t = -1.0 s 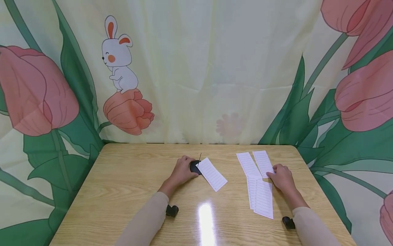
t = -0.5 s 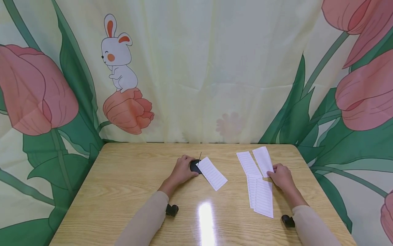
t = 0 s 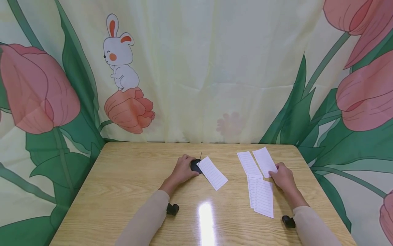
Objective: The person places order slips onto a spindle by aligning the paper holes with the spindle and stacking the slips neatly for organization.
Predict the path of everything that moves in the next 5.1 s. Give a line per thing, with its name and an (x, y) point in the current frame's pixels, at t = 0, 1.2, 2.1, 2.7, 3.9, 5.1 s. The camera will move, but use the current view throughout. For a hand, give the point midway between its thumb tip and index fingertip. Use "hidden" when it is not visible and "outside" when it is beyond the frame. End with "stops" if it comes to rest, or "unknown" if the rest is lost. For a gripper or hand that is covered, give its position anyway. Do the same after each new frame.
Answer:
white printed order slip: (265, 161) (268, 159) (259, 157) (250, 150) (229, 150) (221, 154)
left hand: (200, 167) (200, 166) (200, 163) (200, 154) (210, 143) (206, 146)
right hand: (277, 171) (280, 167) (272, 163) (265, 155) (243, 154) (234, 158)

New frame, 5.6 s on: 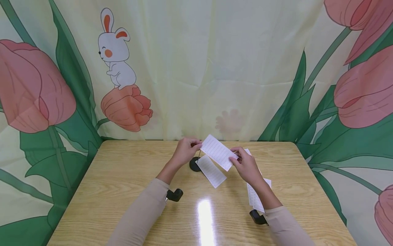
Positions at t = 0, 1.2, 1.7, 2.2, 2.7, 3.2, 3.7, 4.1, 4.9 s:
white printed order slip: (219, 152) (218, 154) (218, 155) (217, 157) (214, 161) (213, 164) (212, 167) (212, 169) (212, 171)
left hand: (204, 145) (203, 147) (203, 148) (203, 150) (201, 152) (200, 154) (200, 157) (200, 159) (199, 161)
right hand: (232, 156) (231, 157) (231, 158) (229, 161) (226, 167) (225, 170) (224, 174) stops

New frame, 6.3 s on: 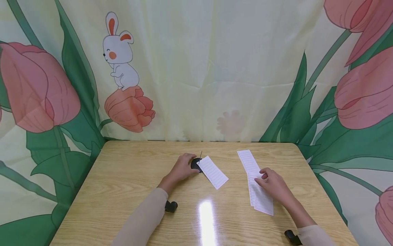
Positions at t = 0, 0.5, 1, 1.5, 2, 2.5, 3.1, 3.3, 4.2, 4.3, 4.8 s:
white printed order slip: (263, 197) (263, 196) (264, 196) (269, 193) (270, 191) (269, 191) (268, 190) (268, 189) (270, 185) (271, 184) (270, 178)
right hand: (260, 177) (271, 187) (273, 191) (273, 186) (276, 186) (279, 193) (278, 192) (278, 192) (280, 186) (281, 185) (280, 179)

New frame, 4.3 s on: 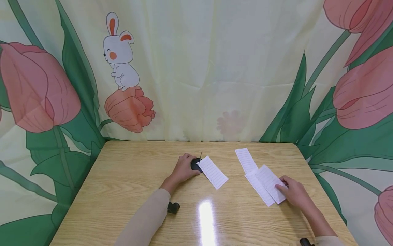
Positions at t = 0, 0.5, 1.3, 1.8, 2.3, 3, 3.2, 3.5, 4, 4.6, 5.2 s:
white printed order slip: (271, 184) (270, 177) (263, 166) (254, 159) (244, 155) (233, 153) (231, 153) (228, 153) (223, 153) (220, 153) (219, 154)
left hand: (201, 166) (201, 165) (199, 160) (200, 153) (204, 148) (212, 146) (214, 146) (213, 146) (209, 145) (206, 146) (205, 148)
right hand: (281, 185) (280, 179) (271, 167) (263, 160) (253, 156) (242, 153) (239, 153) (236, 153) (232, 154) (228, 154) (228, 155)

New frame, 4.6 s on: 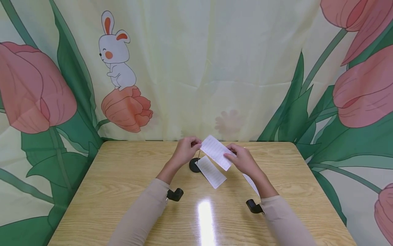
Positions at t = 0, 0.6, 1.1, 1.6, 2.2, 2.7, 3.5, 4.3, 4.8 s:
white printed order slip: (218, 152) (217, 154) (217, 154) (217, 156) (217, 156) (216, 157) (214, 163) (211, 169) (211, 171)
left hand: (203, 145) (203, 148) (202, 149) (202, 149) (202, 149) (202, 149) (202, 155) (200, 161) (199, 162)
right hand: (227, 154) (226, 155) (226, 156) (226, 156) (225, 157) (224, 159) (223, 165) (221, 172) (220, 173)

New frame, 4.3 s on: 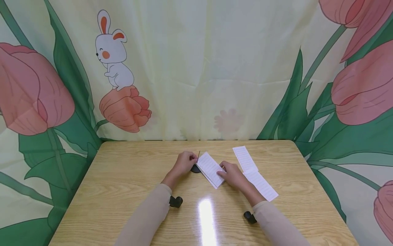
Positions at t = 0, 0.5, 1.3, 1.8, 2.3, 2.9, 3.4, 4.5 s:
right hand: (220, 172) (220, 172) (222, 174) (237, 173) (251, 173) (268, 178) (270, 184) (272, 187)

